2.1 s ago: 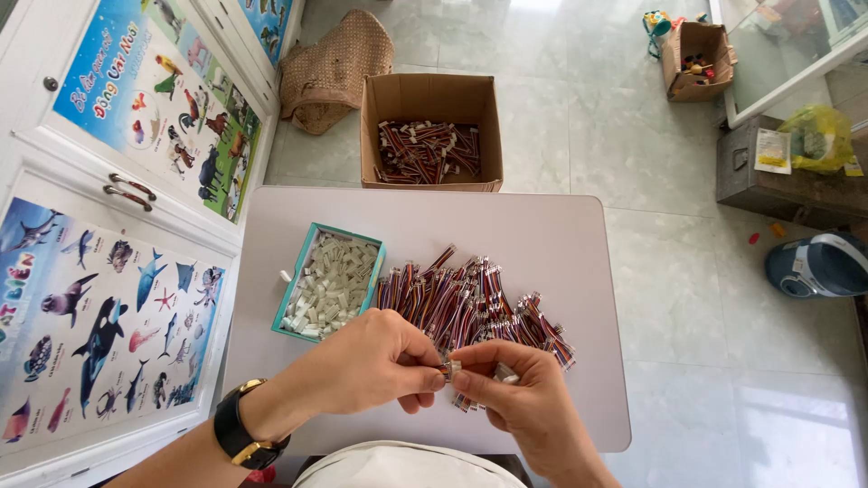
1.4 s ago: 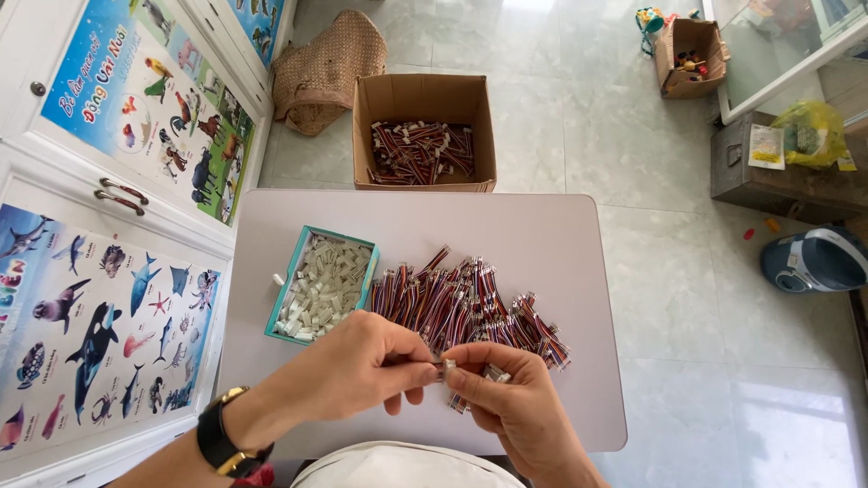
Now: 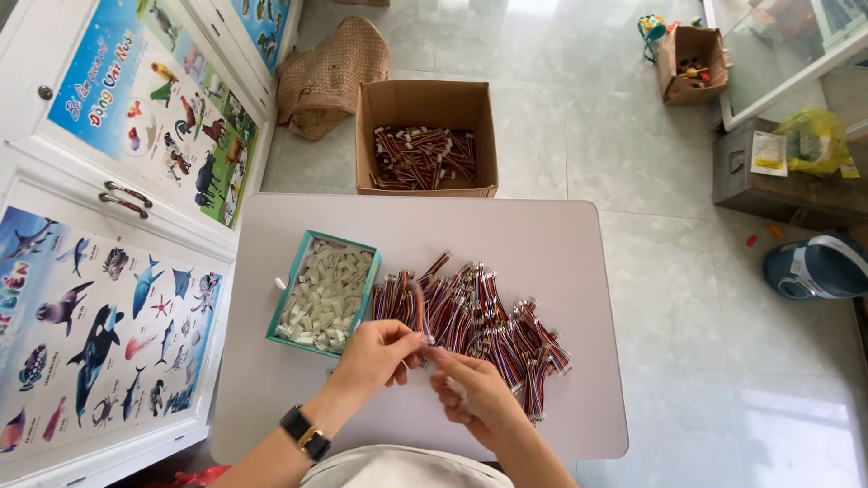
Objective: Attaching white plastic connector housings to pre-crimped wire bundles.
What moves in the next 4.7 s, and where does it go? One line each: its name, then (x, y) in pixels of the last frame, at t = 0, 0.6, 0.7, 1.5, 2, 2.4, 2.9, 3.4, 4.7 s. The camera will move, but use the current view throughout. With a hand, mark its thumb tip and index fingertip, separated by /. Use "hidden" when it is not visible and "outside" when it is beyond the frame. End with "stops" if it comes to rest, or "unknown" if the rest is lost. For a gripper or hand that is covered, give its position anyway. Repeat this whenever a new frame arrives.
multicolored wire bundle: (359, 376) (323, 383) stops
multicolored wire bundle: (420, 314) (412, 336) (413, 337) (420, 343) (422, 407) (420, 388) (420, 391) (417, 395) (401, 402)
handful of white connector housings: (457, 392) hidden hidden hidden hidden hidden hidden hidden (481, 428)
left hand: (420, 339)/(422, 352) (416, 368)/(414, 393) (419, 365)/(422, 382) (427, 328)/(443, 320) (447, 391)/(462, 400) (445, 379)/(451, 389) (443, 379)/(457, 384) (443, 368)/(461, 372) (440, 414)/(448, 425)
right hand: (441, 353)/(424, 359) (442, 360)/(432, 367) (433, 360)/(424, 368) (434, 383)/(430, 398) (452, 350)/(432, 356) (463, 344)/(441, 350) (466, 349)/(449, 349) (464, 342)/(449, 350) (448, 382)/(416, 371)

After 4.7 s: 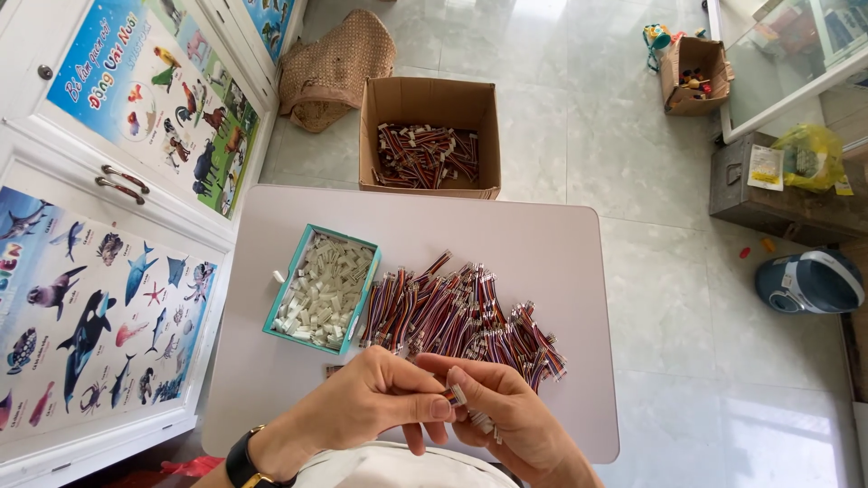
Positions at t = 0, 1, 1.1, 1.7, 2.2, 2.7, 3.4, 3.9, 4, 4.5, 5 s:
multicolored wire bundle: (407, 394) (395, 410) (397, 411) (398, 408) (442, 392) (441, 390) (441, 381) (435, 381) (432, 379) (384, 364) (354, 370)
white connector housing: (457, 394) (454, 395) (453, 394) (454, 395) (451, 389) (451, 390) (446, 378) (442, 377) (441, 375) (395, 362) (397, 362)
handful of white connector housings: (484, 424) (509, 430) (506, 427) (507, 430) (503, 410) (499, 391) (491, 388) (485, 386) (482, 384) (555, 389) hidden
left hand: (446, 409)/(453, 420) (432, 408)/(430, 421) (431, 408)/(428, 421) (432, 405)/(427, 417) (437, 400)/(432, 412) (431, 400)/(435, 411) (429, 394)/(422, 416) (420, 391)/(409, 412) (421, 390)/(409, 413) (384, 372)/(375, 355) (466, 403)/(460, 397)
right hand: (453, 378)/(420, 366) (467, 396)/(451, 383) (466, 394)/(450, 380) (465, 396)/(452, 385) (462, 390)/(449, 382) (459, 393)/(452, 386) (446, 388)/(444, 378) (440, 387)/(438, 376) (439, 385)/(435, 372) (543, 341)/(525, 319) (480, 384)/(477, 409)

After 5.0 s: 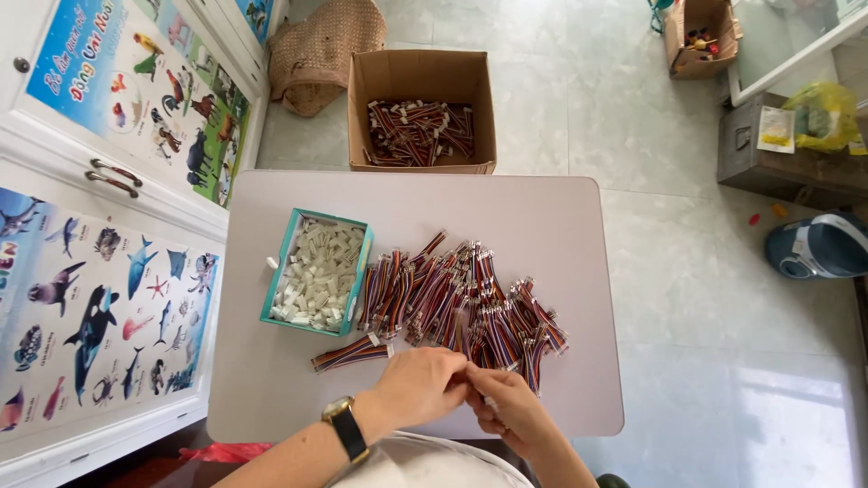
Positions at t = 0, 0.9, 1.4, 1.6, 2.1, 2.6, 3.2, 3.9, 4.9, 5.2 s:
multicolored wire bundle: (461, 342) (445, 371) (434, 393) (420, 392) (411, 407) (411, 405) (387, 407) (390, 398) (396, 393) (440, 379)
white connector housing: hidden hidden (470, 342) (461, 349) (459, 372) (458, 381) (455, 394) (457, 390) (458, 383) (458, 378)
handful of white connector housings: hidden hidden (520, 391) (505, 387) (497, 397) hidden hidden (506, 387) hidden hidden
left hand: (460, 388)/(454, 382) (459, 358)/(478, 350) (460, 362)/(475, 369) (450, 371)/(466, 368) (445, 398)/(453, 405) (442, 400)/(454, 402) (428, 405)/(432, 414) (433, 406)/(432, 411) (440, 397)/(443, 402) (440, 394)/(442, 404)
right hand: (474, 369)/(472, 393) (490, 370)/(473, 372) (494, 340)/(465, 333) (496, 357)/(470, 339) (479, 361)/(455, 346) (465, 375)/(451, 376) (467, 396)/(456, 384) (473, 396)/(462, 381) (472, 387)/(461, 375) (469, 382)/(460, 372)

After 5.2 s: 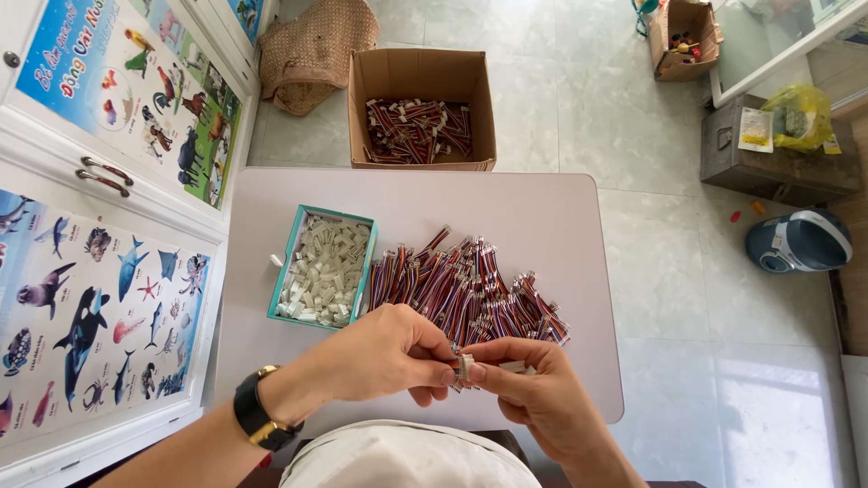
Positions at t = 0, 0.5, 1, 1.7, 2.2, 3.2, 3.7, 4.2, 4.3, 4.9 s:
multicolored wire bundle: (452, 366) (450, 360) (450, 357) (448, 332) (414, 349) (338, 350) stops
white connector housing: (467, 366) (464, 362) (462, 357) (462, 333) (432, 348) (398, 355) hidden hidden hidden hidden
multicolored wire bundle: hidden hidden hidden hidden hidden (471, 338) (470, 322) (471, 372) (467, 381) (439, 364)
left hand: (451, 381)/(452, 391) (440, 370)/(439, 385) (444, 360)/(423, 383) (441, 338)/(435, 343) (421, 356)/(421, 346) (490, 360)/(500, 340) (486, 333)/(501, 330) (497, 359)/(510, 362) (490, 365)/(505, 369) (461, 345)/(475, 338)
right hand: (476, 371)/(467, 361) (471, 368)/(465, 358) (467, 368)/(461, 355) (470, 340)/(462, 332) (493, 330)/(484, 330) (489, 367)/(483, 380) (485, 359)/(477, 374) (511, 322)/(487, 322) (492, 329)/(474, 340) (510, 307)/(476, 288)

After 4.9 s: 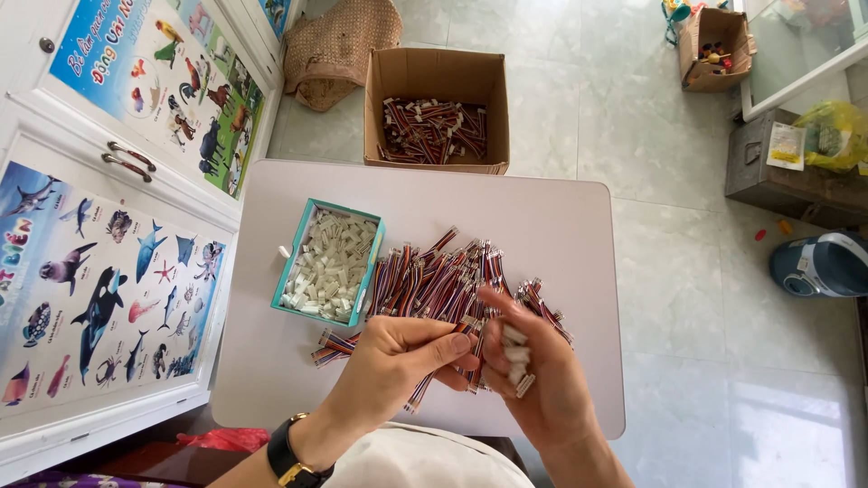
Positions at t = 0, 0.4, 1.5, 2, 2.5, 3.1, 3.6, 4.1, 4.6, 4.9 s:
multicolored wire bundle: (439, 363) (423, 369) (414, 392) (421, 386) (419, 386) (429, 381) (422, 385) (463, 383) (468, 370) (467, 363)
white connector housing: hidden (468, 340) (473, 377) (480, 375) (477, 377) (478, 378) (479, 378) (475, 386) (476, 373) (479, 366)
handful of white connector housings: (517, 358) (506, 378) (528, 408) (520, 391) (512, 374) (512, 377) (513, 379) (512, 378) (512, 377) (512, 369)
left hand: (463, 345)/(477, 339) (450, 358)/(463, 357) (451, 391)/(453, 404) (458, 387)/(458, 400) (457, 393)/(453, 405) (461, 396)/(460, 403) (460, 390)/(458, 401) (458, 391)/(456, 402) (465, 387)/(459, 403) (454, 380)/(446, 395)
right hand: (515, 310)/(481, 290) (490, 336)/(475, 321) (488, 379)/(468, 358) (493, 379)/(475, 359) (486, 382)/(475, 365) (490, 378)/(469, 364) (489, 385)/(474, 367) (482, 393)/(473, 380) (479, 378)/(472, 363) (485, 375)/(476, 356)

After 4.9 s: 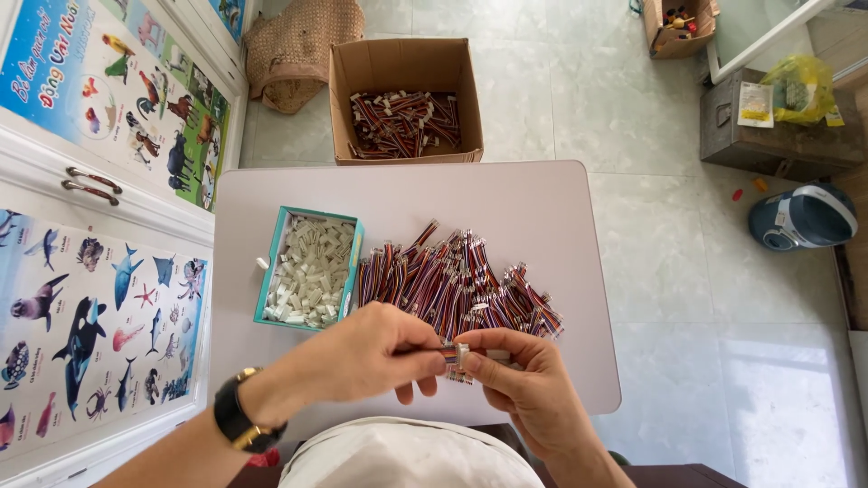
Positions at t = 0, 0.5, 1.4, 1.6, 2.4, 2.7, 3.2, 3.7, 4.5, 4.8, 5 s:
multicolored wire bundle: (445, 355) (448, 352) (444, 331) (447, 333) (386, 351) (384, 339) (354, 343) stops
white connector housing: (461, 357) (457, 352) (461, 327) (460, 330) (401, 352) (393, 340) (390, 340) (390, 340) hidden hidden hidden
multicolored wire bundle: hidden hidden hidden hidden (525, 361) (525, 352) (494, 332) (479, 309) (472, 359) (466, 361) (465, 366)
handful of white connector housings: (498, 355) (492, 355) hidden hidden hidden hidden hidden hidden (539, 358) hidden hidden
left hand: (439, 373)/(432, 388) (436, 359)/(427, 378) (446, 340)/(436, 348) (453, 343)/(444, 344) (395, 361)/(396, 355) (382, 347)/(387, 326) (489, 328)/(507, 330) (485, 331)/(500, 325) (493, 344)/(510, 346) (491, 347)/(505, 352) (491, 352)/(505, 354)
right hand: (471, 364)/(461, 346) (459, 361)/(452, 346) (472, 332)/(461, 318) (471, 336)/(460, 322) (533, 326)/(521, 336) (519, 373)/(538, 373) (508, 348)/(515, 369) (486, 340)/(482, 355) (513, 313)/(484, 321) (494, 316)/(488, 329) (507, 318)/(494, 340)

